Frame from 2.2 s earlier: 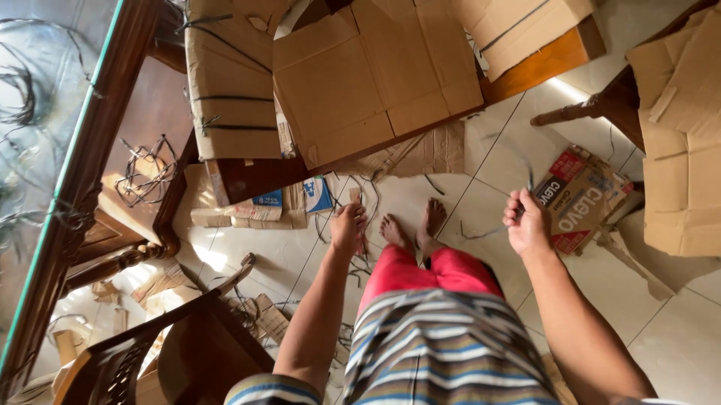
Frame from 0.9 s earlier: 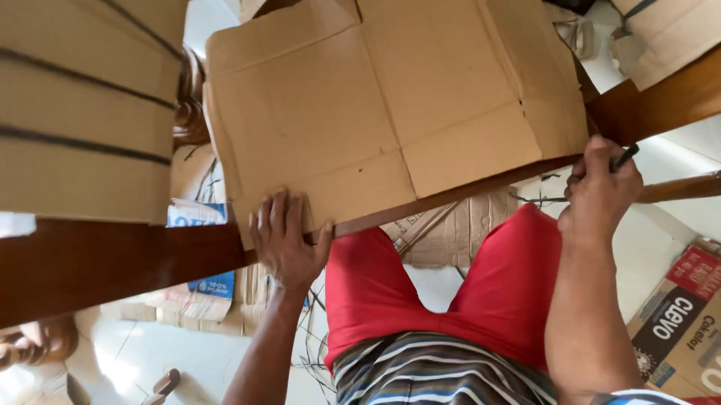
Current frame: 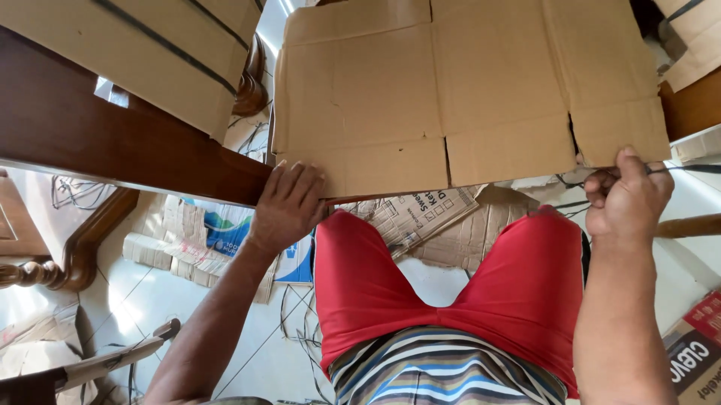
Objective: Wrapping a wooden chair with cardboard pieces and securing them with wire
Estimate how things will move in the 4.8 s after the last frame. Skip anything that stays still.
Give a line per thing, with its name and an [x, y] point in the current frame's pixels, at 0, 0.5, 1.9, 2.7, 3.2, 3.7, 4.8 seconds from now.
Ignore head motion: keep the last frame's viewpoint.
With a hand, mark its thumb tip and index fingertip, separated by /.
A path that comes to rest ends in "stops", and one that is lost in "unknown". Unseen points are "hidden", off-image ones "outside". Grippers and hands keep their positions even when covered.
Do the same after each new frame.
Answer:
plain brown cardboard sheet: [462, 92] [472, 113] [448, 119] [429, 125] [440, 119] [428, 123] [442, 115]
black tie strap: [642, 172] [639, 196] outside [608, 184] [621, 177] [629, 180] [562, 88]
left hand: [323, 197]/[322, 178] [328, 221]/[329, 214] [467, 194]/[493, 143] [453, 217]/[446, 157] [383, 207]/[371, 160] [485, 191]/[507, 138] [369, 84]/[339, 56]
right hand: [624, 151]/[623, 166] [642, 172]/[652, 193] [692, 208]/[681, 183] [560, 170]/[591, 153] [567, 162]/[607, 136] [554, 165]/[605, 137] [535, 73]/[551, 40]

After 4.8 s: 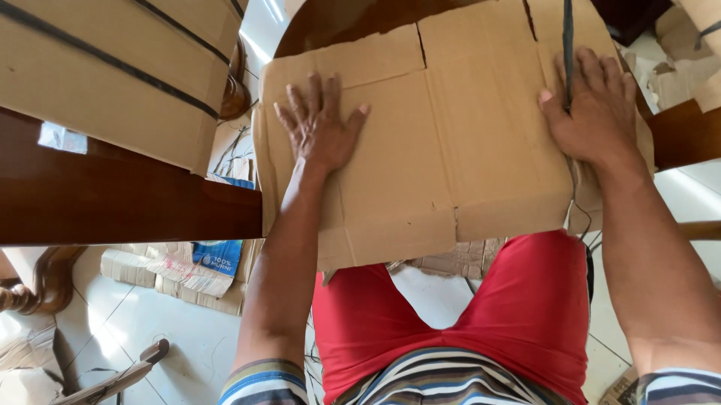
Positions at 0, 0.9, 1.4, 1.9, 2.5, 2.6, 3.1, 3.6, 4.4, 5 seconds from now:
plain brown cardboard sheet: [445, 135] [449, 134] [444, 133] [428, 137] [474, 115] [476, 124] [483, 132] [491, 142] [481, 148] [480, 144]
flattened Clevo printed carton: [620, 390] [620, 390] [620, 390] [620, 390] [620, 390] [620, 390] [620, 390] [620, 390] outside outside
black tie strap: [569, 101] [583, 90] [583, 96] [581, 108] [588, 155] [593, 157] [605, 181] stops
left hand: [366, 102]/[331, 70] [319, 80]/[260, 77] [456, 155]/[453, 110] [536, 171]/[530, 116] [534, 177]/[529, 122] [532, 177]/[528, 122] [523, 179]/[528, 133] [523, 225]/[533, 156] [521, 215]/[531, 157] [503, 211]/[531, 158]
right hand: [546, 92]/[561, 54] [565, 72]/[596, 22] [575, 70]/[586, 48] [629, 65]/[622, 46] [560, 175]/[592, 135] [569, 177]/[604, 135] [561, 232]/[585, 193] [528, 290]/[521, 280] outside outside

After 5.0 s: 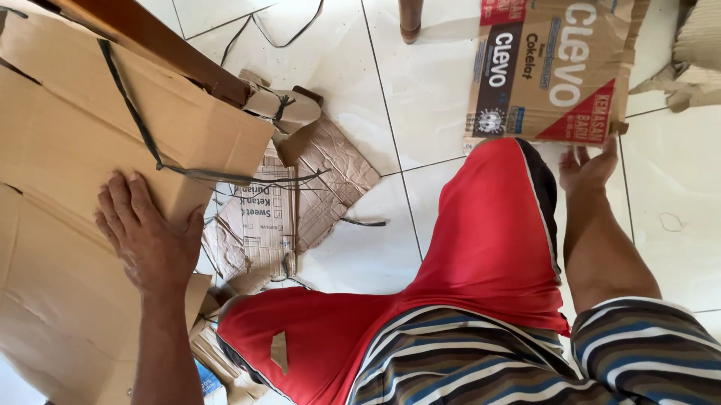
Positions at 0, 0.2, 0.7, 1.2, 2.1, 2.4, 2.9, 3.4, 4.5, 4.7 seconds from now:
plain brown cardboard sheet: [90, 208] [92, 204] [95, 213] [105, 227] [66, 254] stops
flattened Clevo printed carton: [558, 62] [534, 66] [502, 52] [465, 60] [279, 224] [176, 314] [101, 280] [87, 244] [40, 245] [37, 208]
left hand: [198, 210]/[130, 175] [201, 207]/[133, 173] [205, 202]/[132, 168] [206, 197]/[136, 158] [141, 192]/[118, 173] outside outside outside outside/[23, 400] [30, 373]/[39, 358]
right hand: [613, 134]/[592, 134] [578, 129]/[576, 134] [507, 99]/[514, 93] [528, 77]/[532, 70] unknown

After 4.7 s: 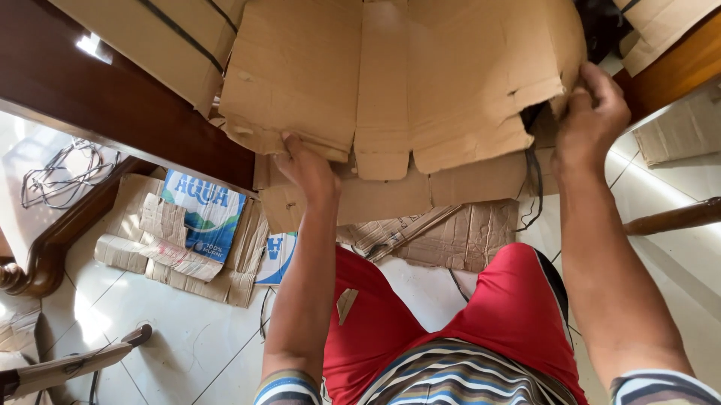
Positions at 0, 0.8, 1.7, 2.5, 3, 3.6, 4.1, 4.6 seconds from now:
plain brown cardboard sheet: [406, 194] [406, 194] [428, 177] [422, 172] stops
flattened Clevo printed carton: [406, 73] [410, 58] [420, 62] [416, 60] [415, 56] [418, 59] [432, 72] [414, 57]
left hand: [285, 136]/[277, 131] [301, 117]/[288, 131] [385, 206]/[396, 220] [409, 140]/[385, 101] [399, 119]/[381, 85] [364, 42]/[343, 25] outside outside
right hand: [578, 90]/[585, 63] [527, 137]/[547, 118] [501, 190]/[478, 207] [551, 81]/[557, 54] [519, 79]/[525, 69] [432, 21]/outside outside outside

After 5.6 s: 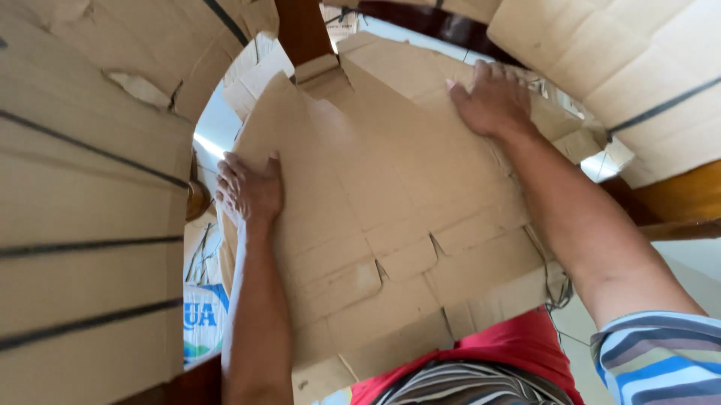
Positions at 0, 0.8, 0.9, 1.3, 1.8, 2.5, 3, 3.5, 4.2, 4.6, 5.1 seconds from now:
plain brown cardboard sheet: [422, 309] [422, 309] [422, 309] [422, 309] [422, 309] [422, 309] [422, 309] [422, 309] [429, 283] [427, 274] [434, 277]
flattened Clevo printed carton: [389, 169] [388, 162] [388, 162] [405, 183] [398, 178] [390, 189] [378, 206] [378, 203] [388, 196] [389, 193] [392, 200]
black tie strap: [546, 270] [546, 270] [546, 270] [546, 270] [546, 270] [623, 323] outside outside stops
left hand: [273, 152]/[225, 154] [245, 168]/[238, 155] [279, 176]/[273, 176] [385, 291]/[345, 251] [387, 286]/[347, 245] [390, 284]/[348, 242] [389, 284]/[348, 242] [387, 284]/[346, 242] [421, 322]/[384, 254] [407, 311]/[392, 259] [429, 315]/[392, 260]
right hand: [449, 80]/[479, 63] [469, 107]/[481, 68] [461, 124]/[469, 87] [472, 217]/[480, 164] [479, 221]/[483, 171] [583, 257]/[604, 253] [702, 312]/[696, 312] [666, 322]/[700, 316] [496, 284]/[513, 236] [499, 286]/[515, 238] [488, 265]/[490, 203]

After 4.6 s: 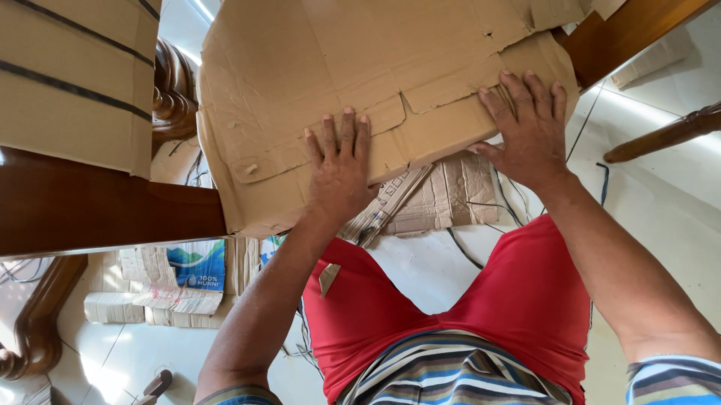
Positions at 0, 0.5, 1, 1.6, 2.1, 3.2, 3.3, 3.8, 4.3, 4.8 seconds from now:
plain brown cardboard sheet: [400, 144] [407, 149] [416, 148] stops
flattened Clevo printed carton: [366, 62] [368, 63] [370, 36] stops
left hand: [381, 186]/[364, 118] [399, 182]/[362, 117] [396, 159]/[361, 109] [393, 163]/[355, 124] [388, 165]/[356, 126] [396, 182]/[372, 115] stops
right hand: [469, 150]/[485, 91] [449, 97]/[458, 43] [438, 94]/[444, 49] [442, 96]/[450, 52] [442, 97]/[451, 54] [446, 88]/[455, 48] stops

